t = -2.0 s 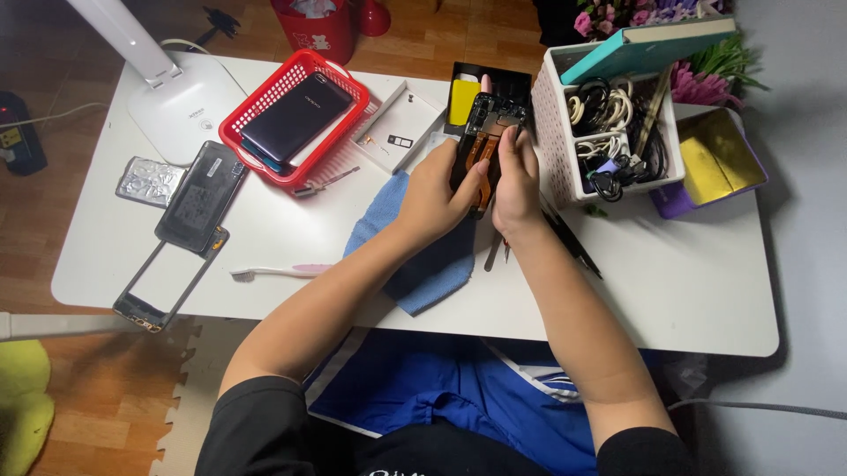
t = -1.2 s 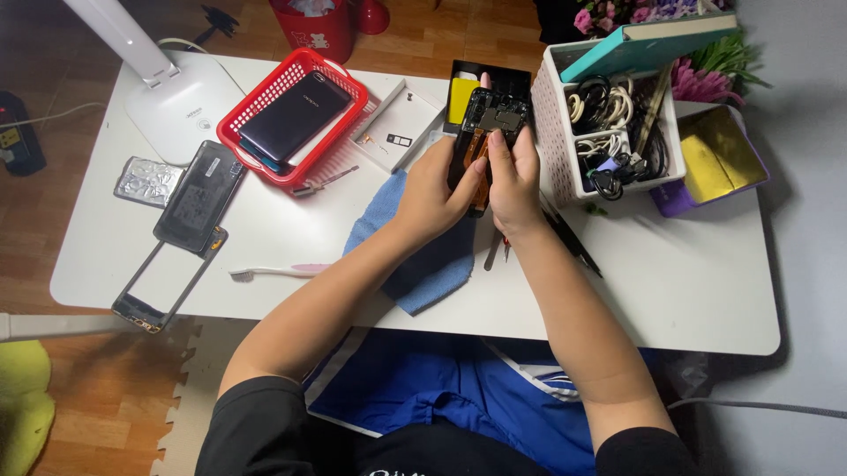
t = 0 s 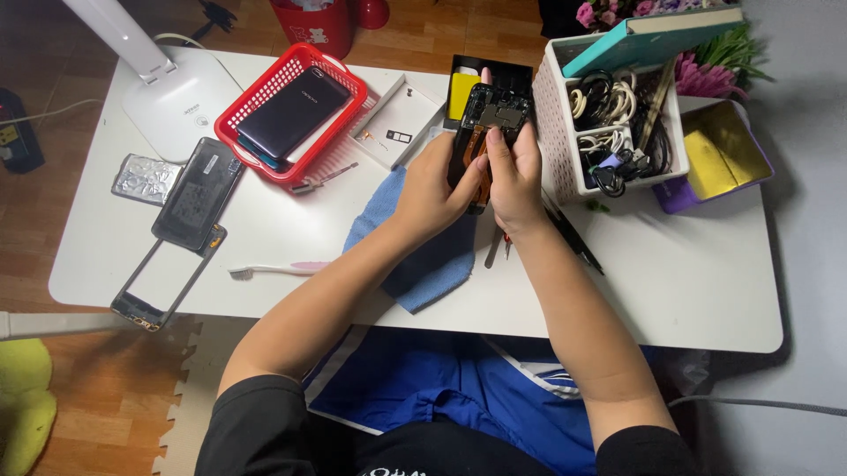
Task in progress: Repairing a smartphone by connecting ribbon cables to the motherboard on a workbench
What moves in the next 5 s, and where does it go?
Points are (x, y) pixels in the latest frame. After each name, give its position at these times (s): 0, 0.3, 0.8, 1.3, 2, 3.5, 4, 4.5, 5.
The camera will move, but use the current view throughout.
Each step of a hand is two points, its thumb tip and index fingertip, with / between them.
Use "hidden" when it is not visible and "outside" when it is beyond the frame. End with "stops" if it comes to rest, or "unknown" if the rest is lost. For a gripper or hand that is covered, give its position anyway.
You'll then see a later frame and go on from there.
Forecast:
opened black smartphone with exposed motherboard: (487, 145) (487, 147) (487, 151) (455, 174) stops
orange ribbon cable: (486, 169) (486, 175) (488, 178) (460, 189) stops
left hand: (486, 155)/(463, 160) (488, 156)/(468, 159) (489, 157)/(471, 156) (444, 122)/(438, 147) (445, 126)/(436, 152) (433, 119)/(428, 144) (436, 121)/(431, 145) stops
right hand: (482, 114)/(485, 105) (481, 113)/(487, 116) (481, 114)/(490, 119) (456, 143)/(449, 127) (454, 149)/(449, 132) (450, 155)/(482, 141) (449, 156)/(480, 136) (448, 154)/(481, 134) (457, 146)/(486, 135)

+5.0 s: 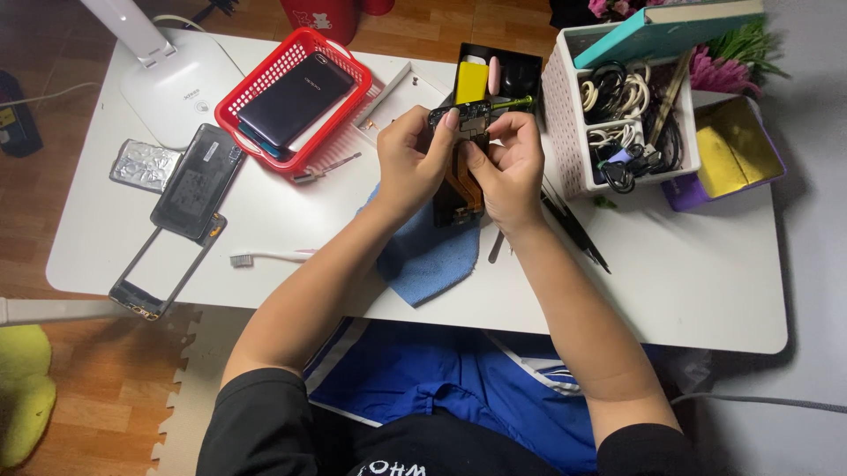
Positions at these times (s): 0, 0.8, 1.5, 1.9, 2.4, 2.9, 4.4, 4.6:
right hand: (464, 137)/(494, 126) (476, 140)/(505, 147) (468, 138)/(490, 136) (468, 139)/(491, 137) (466, 139)/(490, 137) (464, 138)/(490, 135) (464, 139)/(482, 119) (463, 140)/(481, 119)

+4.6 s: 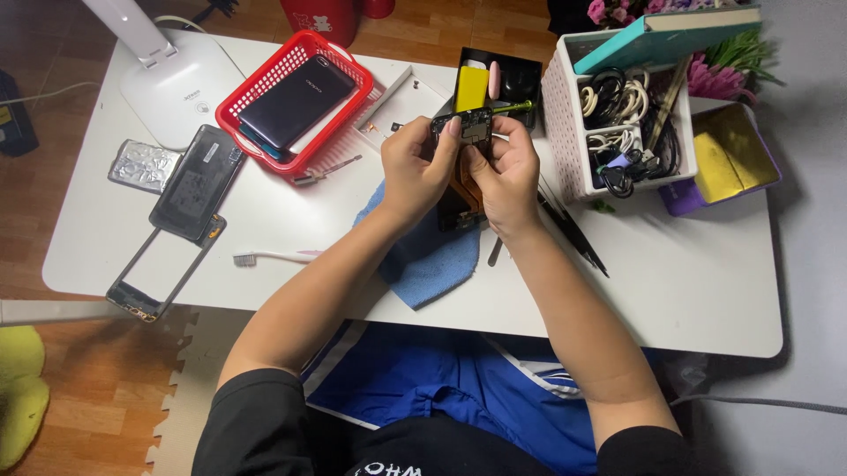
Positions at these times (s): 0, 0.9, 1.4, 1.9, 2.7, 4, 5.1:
opened black smartphone with exposed motherboard: (462, 169) (464, 170) (464, 171) (462, 170) (440, 146) (458, 160) (462, 162)
orange ribbon cable: (468, 185) (471, 187) (470, 190) (469, 187) (455, 252) (474, 181) (475, 183)
left hand: (453, 121)/(439, 151) (454, 123)/(438, 155) (457, 127)/(443, 156) (451, 122)/(443, 150) (411, 96)/(413, 122) (439, 123)/(437, 143) (441, 129)/(440, 147)
right hand: (464, 143)/(481, 123) (466, 143)/(481, 122) (470, 145)/(481, 124) (467, 140)/(475, 130) (443, 189)/(456, 186) (468, 143)/(473, 143) (467, 141)/(476, 150)

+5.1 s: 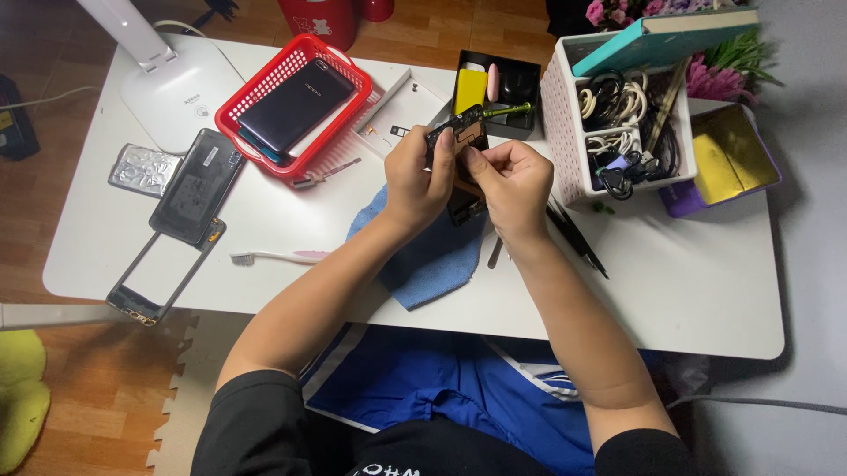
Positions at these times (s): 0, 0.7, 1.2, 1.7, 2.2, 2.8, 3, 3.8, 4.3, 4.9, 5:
opened black smartphone with exposed motherboard: (461, 165) (463, 169) (465, 168) (465, 172) (469, 178) (465, 172) (464, 172) (447, 153) (434, 143) (459, 164) (458, 164)
orange ribbon cable: (474, 186) (476, 188) (475, 187) (476, 192) (478, 195) (475, 191) (474, 191) (462, 252) (448, 249) (469, 187) (469, 186)
left hand: (440, 133)/(439, 151) (438, 134)/(439, 151) (440, 138)/(442, 154) (440, 128)/(441, 152) (449, 135)/(447, 159) (441, 125)/(441, 150) (441, 125)/(441, 150) (415, 105)/(418, 131) (398, 95)/(405, 120) (436, 129)/(439, 150) (437, 131)/(440, 150)
right hand: (466, 145)/(475, 153) (467, 146)/(476, 154) (465, 148)/(488, 116) (462, 151)/(479, 121) (466, 154)/(468, 142) (464, 148)/(467, 126) (462, 148)/(467, 123) (447, 175)/(462, 156) (432, 255)/(437, 250) (471, 151)/(468, 157) (471, 150)/(469, 157)

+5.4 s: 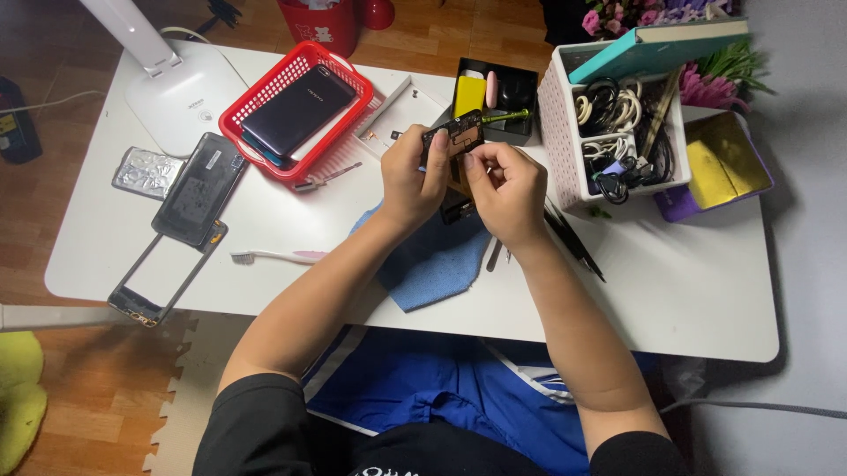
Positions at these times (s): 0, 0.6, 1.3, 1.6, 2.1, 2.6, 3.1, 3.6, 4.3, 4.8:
opened black smartphone with exposed motherboard: (458, 167) (460, 168) (461, 169) (464, 172) (471, 166) (471, 165) (476, 175) stops
orange ribbon cable: (467, 188) (469, 189) (470, 187) (471, 185) (480, 182) (482, 179) (482, 190) stops
left hand: (437, 134)/(439, 149) (440, 138)/(440, 153) (438, 139)/(440, 155) (451, 140)/(448, 155) (474, 152)/(460, 149) (467, 145)/(462, 136) (468, 150)/(473, 142) (465, 145)/(474, 139) (466, 141)/(475, 135) (466, 147)/(472, 148)
right hand: (471, 153)/(470, 158) (473, 154)/(473, 161) (472, 151)/(480, 160) (470, 154)/(478, 126) (482, 150)/(488, 133) (484, 140)/(483, 124) (485, 144)/(491, 132) (483, 143)/(489, 124) (481, 140)/(487, 115) (486, 142)/(492, 124)

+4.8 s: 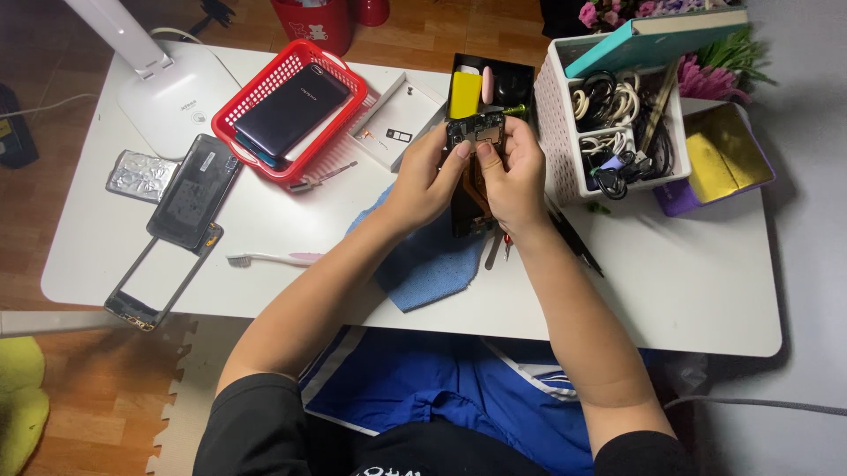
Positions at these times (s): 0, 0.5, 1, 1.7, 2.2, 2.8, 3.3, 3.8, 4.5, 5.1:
left hand: (462, 144)/(468, 145) (459, 139)/(464, 148) (455, 135)/(464, 135) (452, 138)/(463, 136) (461, 144)/(465, 146) (454, 138)/(459, 139) (447, 136)/(454, 123) (452, 138)/(458, 122) (450, 137)/(457, 124) (461, 140)/(461, 126)
right hand: (482, 139)/(488, 120) (480, 137)/(485, 125) (469, 135)/(473, 120) (472, 137)/(473, 120) (481, 143)/(488, 130) (472, 135)/(480, 125) (464, 139)/(470, 120) (462, 144)/(471, 120) stops

